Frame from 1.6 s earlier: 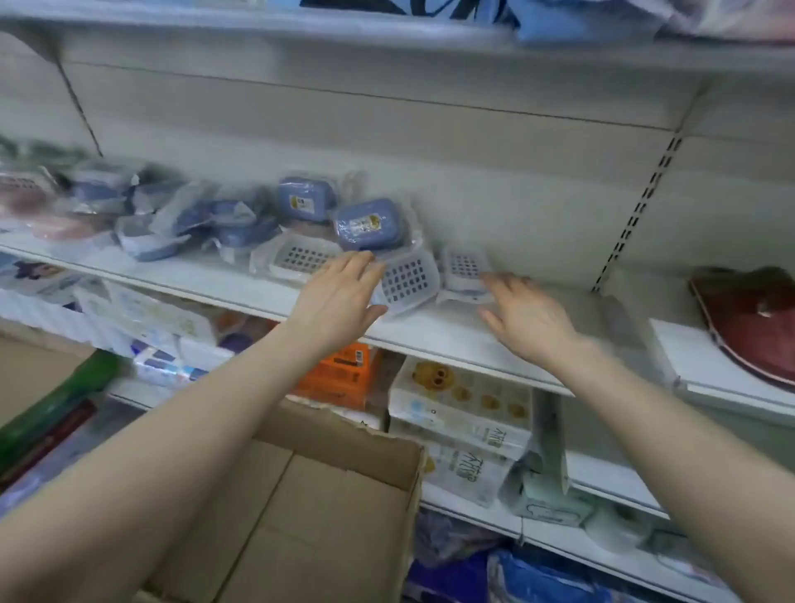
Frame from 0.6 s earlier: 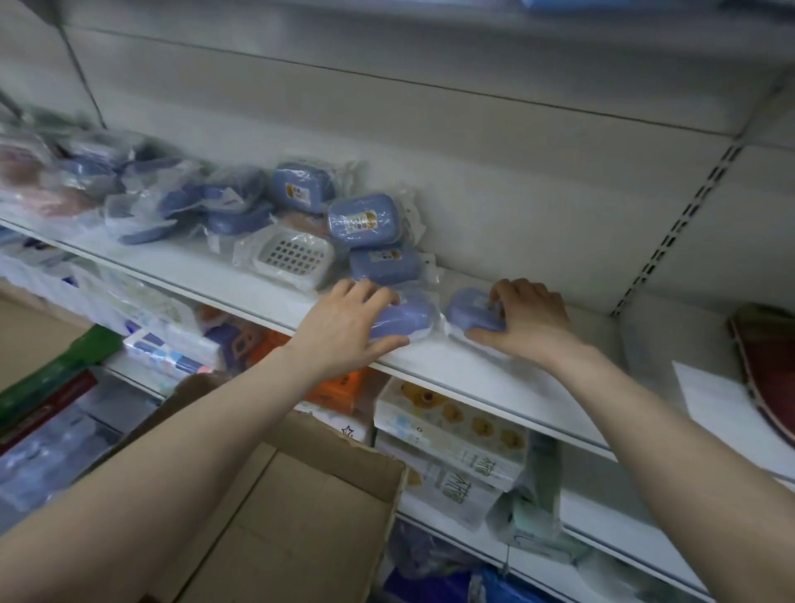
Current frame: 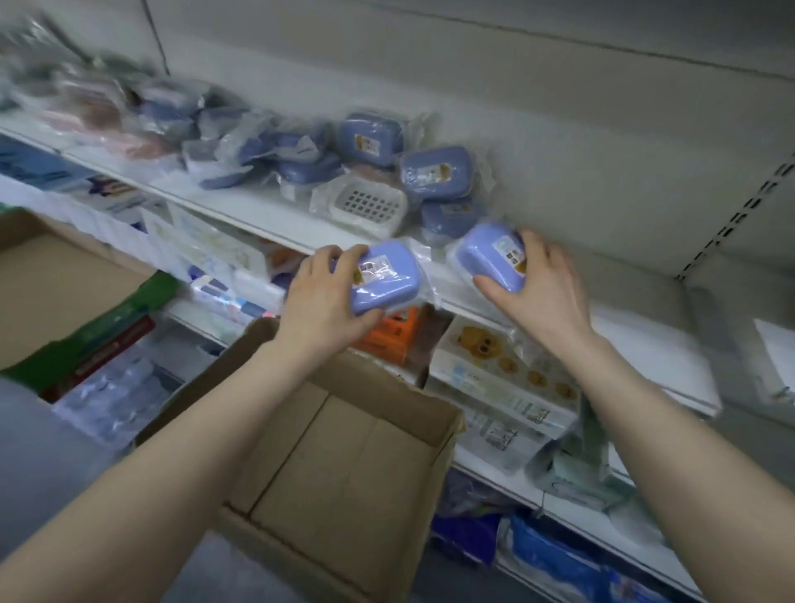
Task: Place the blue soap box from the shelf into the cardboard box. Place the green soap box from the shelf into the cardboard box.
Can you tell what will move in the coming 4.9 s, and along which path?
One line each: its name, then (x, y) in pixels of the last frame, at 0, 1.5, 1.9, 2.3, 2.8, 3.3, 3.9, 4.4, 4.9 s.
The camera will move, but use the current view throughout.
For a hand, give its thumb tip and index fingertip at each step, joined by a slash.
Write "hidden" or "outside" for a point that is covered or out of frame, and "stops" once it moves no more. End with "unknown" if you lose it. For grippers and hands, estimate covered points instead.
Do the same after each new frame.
blue soap box: (383, 276) outside outside outside outside outside (5, 285) stops
blue soap box: (493, 256) outside outside outside outside (26, 287) (37, 297) stops
left hand: (377, 309)/(362, 252) outside outside outside outside outside outside outside outside
right hand: (480, 281)/(520, 238) outside outside outside outside (18, 300)/(44, 281) (4, 271)/(29, 254) outside outside

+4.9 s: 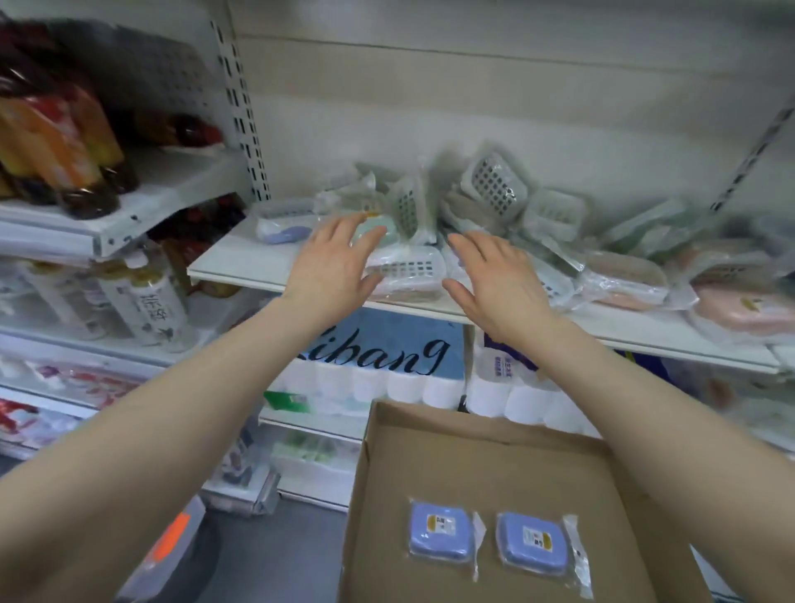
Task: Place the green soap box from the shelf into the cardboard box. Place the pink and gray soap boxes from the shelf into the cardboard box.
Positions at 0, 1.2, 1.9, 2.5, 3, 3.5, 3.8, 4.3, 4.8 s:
green soap box: (375, 231) (337, 220) (340, 210) (441, 427) outside outside outside stops
green soap box: (410, 209) (416, 166) (439, 216) (567, 436) outside outside outside stops
pink soap box: (329, 262) (329, 262) (329, 262) (329, 262) (329, 262) (329, 262) (329, 262) (329, 262) (332, 239)
gray soap box: (407, 270) (407, 270) (407, 270) (407, 270) (407, 270) (407, 270) (407, 270) (407, 270) (390, 267)
left hand: (378, 274)/(375, 228) (349, 246)/(352, 207) (338, 241)/(331, 185) (436, 475)/(436, 409) outside/(432, 571) outside/(433, 563) (430, 553)/(429, 508) (365, 356)/(364, 315) (350, 272)/(337, 244)
right hand: (449, 280)/(457, 239) (446, 196)/(438, 151) (436, 246)/(464, 193) (572, 481)/(599, 409) outside/(530, 566) outside/(520, 568) (538, 561)/(533, 514) (466, 343)/(468, 297) (396, 296)/(404, 256)

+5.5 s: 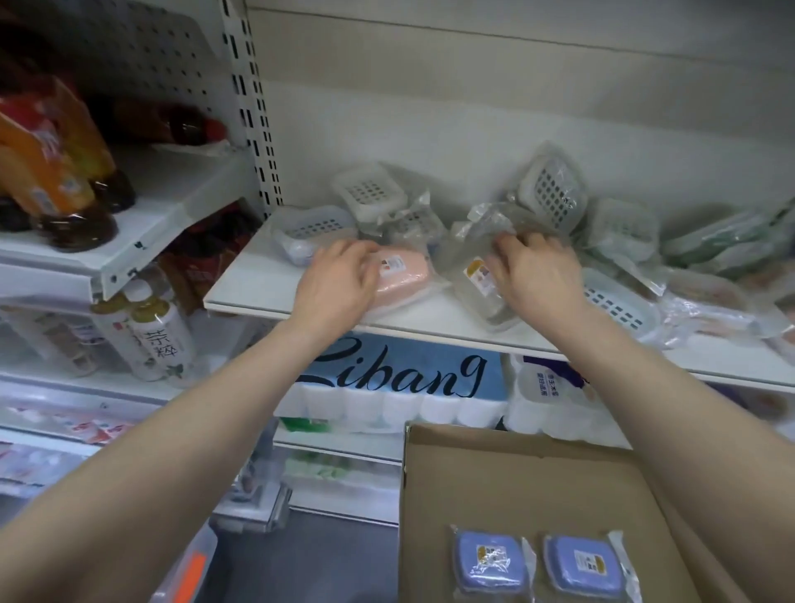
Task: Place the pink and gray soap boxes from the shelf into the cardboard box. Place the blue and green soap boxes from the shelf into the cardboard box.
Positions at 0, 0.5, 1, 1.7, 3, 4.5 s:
pink soap box: (395, 274) (410, 296) (511, 511) outside outside outside
gray soap box: (484, 283) (493, 289) (620, 505) outside outside outside
blue soap box: (314, 231) (314, 231) (314, 231) (314, 231) (314, 231) (338, 243)
green soap box: (370, 193) (370, 193) (370, 193) (370, 193) (370, 193) (445, 219)
left hand: (372, 262)/(372, 244) (415, 323)/(383, 273) (532, 552)/(476, 473) outside (359, 306)/(347, 260) (348, 250)/(331, 227)
right hand: (490, 258)/(508, 250) (495, 332)/(523, 258) (629, 556)/(645, 471) outside (465, 305)/(466, 257) (427, 240)/(470, 195)

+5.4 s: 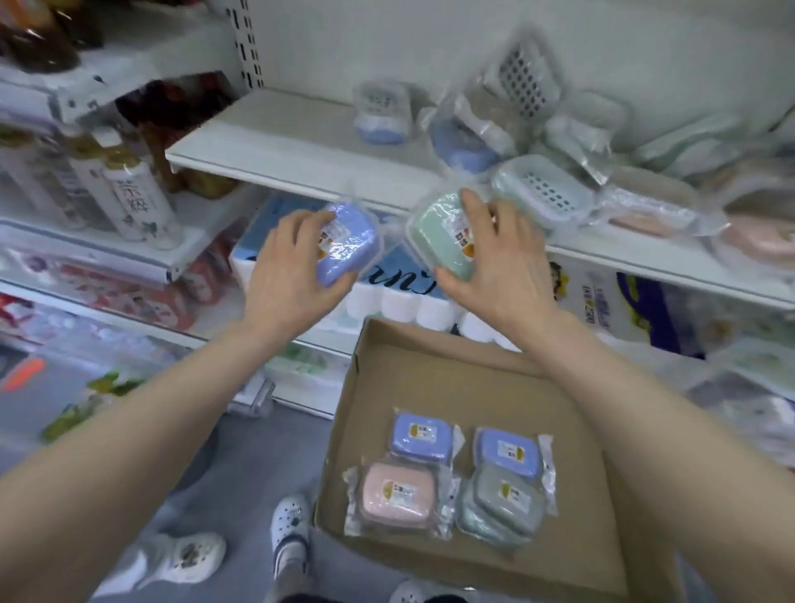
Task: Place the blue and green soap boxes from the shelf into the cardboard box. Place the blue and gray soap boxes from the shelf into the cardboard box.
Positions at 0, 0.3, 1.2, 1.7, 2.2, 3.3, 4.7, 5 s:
blue soap box: (344, 242) (401, 375) (415, 390) (407, 389) stops
green soap box: (446, 233) (488, 373) (493, 403) (509, 407) stops
blue soap box: (383, 112) (383, 112) (383, 112) (383, 112) (383, 112) (356, 101) (428, 364) (441, 451)
gray soap box: (488, 118) (488, 118) (488, 118) (488, 118) (488, 118) (437, 103) (603, 380) (602, 528)
left hand: (347, 272)/(325, 221) (400, 406)/(392, 357) (406, 403)/(421, 374) (407, 381)/(420, 352) (362, 221)/(375, 182) (324, 65)/(303, 42) (427, 409)/(413, 347) (434, 491)/(434, 436)
right hand: (442, 270)/(470, 195) (490, 405)/(502, 342) (501, 421)/(492, 386) (501, 376)/(504, 350) (472, 209)/(475, 170) (419, 124)/(458, 96) (595, 417)/(644, 352) (606, 570)/(632, 518)

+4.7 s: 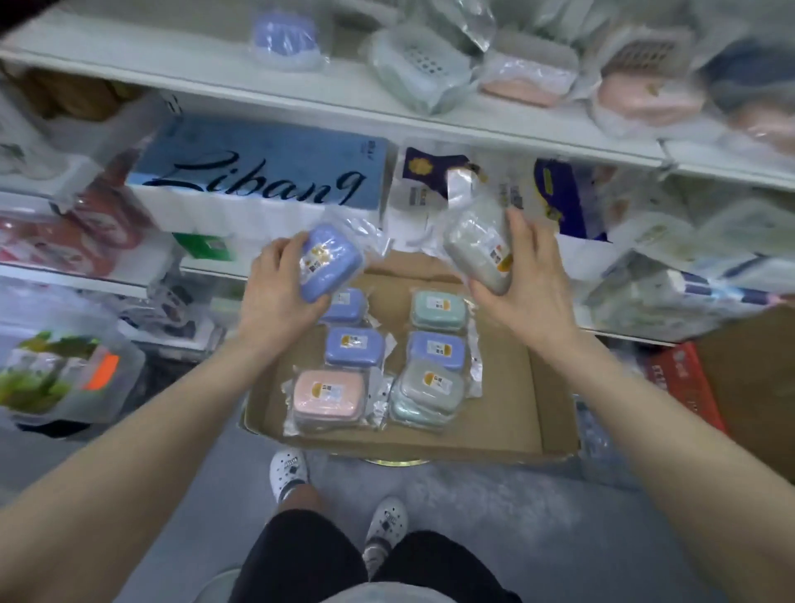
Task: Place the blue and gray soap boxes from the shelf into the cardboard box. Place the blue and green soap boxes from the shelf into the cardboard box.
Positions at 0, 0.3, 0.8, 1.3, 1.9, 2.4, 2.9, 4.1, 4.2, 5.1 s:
blue soap box: (328, 260) (364, 348) (381, 346) (359, 326) stops
gray soap box: (479, 246) (511, 396) (484, 417) (497, 418) stops
blue soap box: (286, 35) (286, 35) (286, 35) (286, 35) (297, 27) (297, 19) (290, 44) (403, 336) (405, 335) (393, 331)
green soap box: (420, 65) (420, 65) (420, 65) (420, 65) (400, 47) (392, 39) (406, 65) (485, 353) (483, 350) (502, 350)
left hand: (324, 298)/(304, 239) (352, 380)/(350, 334) (365, 357)/(379, 321) (373, 312)/(383, 275) (312, 48)/outside (303, 31)/outside (291, 61)/(260, 4) (389, 350)/(405, 316) (392, 347)/(407, 315) (416, 98)/(436, 66)
right hand: (474, 282)/(514, 214) (512, 427)/(537, 384) (499, 432)/(482, 387) (464, 309)/(464, 270) (383, 58)/(412, 11) outside (391, 95)/(423, 49) (499, 377)/(486, 335) (496, 372)/(486, 332) (539, 110)/(549, 51)

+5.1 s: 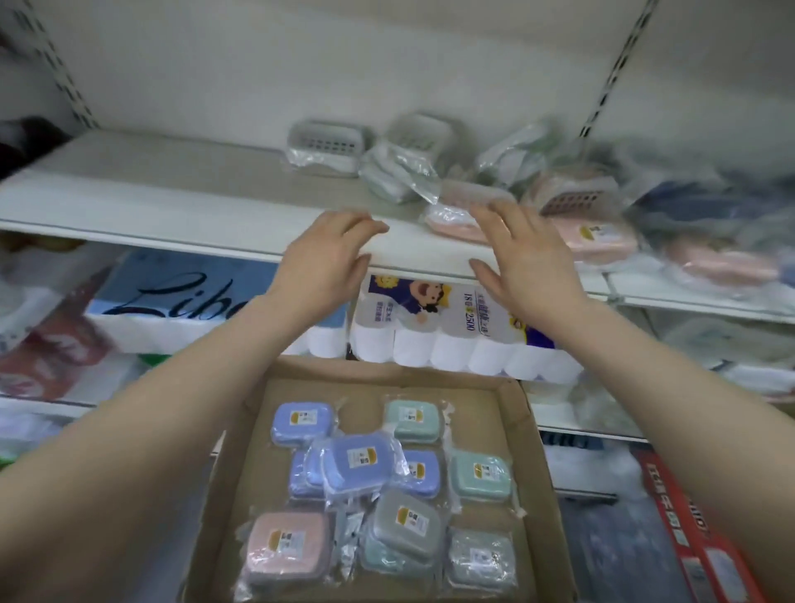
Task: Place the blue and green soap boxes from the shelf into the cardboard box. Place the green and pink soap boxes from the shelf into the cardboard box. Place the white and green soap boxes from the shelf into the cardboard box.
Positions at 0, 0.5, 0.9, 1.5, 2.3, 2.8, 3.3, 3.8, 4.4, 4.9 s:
green soap box: (391, 177) (396, 166) (389, 153) (366, 179) (408, 513) (413, 487) stops
pink soap box: (465, 211) (454, 220) (473, 230) (463, 235) (481, 492) (498, 517) (498, 517) (498, 517) (498, 517) hidden
green soap box: (420, 139) (420, 139) (420, 139) (420, 139) (420, 139) (420, 139) (420, 139) (420, 139) (426, 184) (444, 223)
left hand: (360, 254)/(377, 225) (415, 184)/(417, 148) (349, 130)/(344, 124) (373, 221)/(329, 164) (404, 543)/(391, 487) (394, 487)/(390, 453) (376, 337)/(370, 305) (322, 189)/(313, 149) (312, 188)/(307, 184) (328, 182)/(335, 136)
right hand: (480, 259)/(482, 210) (472, 224)/(477, 207) (505, 199)/(498, 203) (451, 267)/(486, 213) (505, 534)/(490, 467) (480, 498)/(467, 457) (479, 331)/(474, 287) (435, 205)/(416, 163) (446, 132)/(450, 151) (459, 155)/(467, 176)

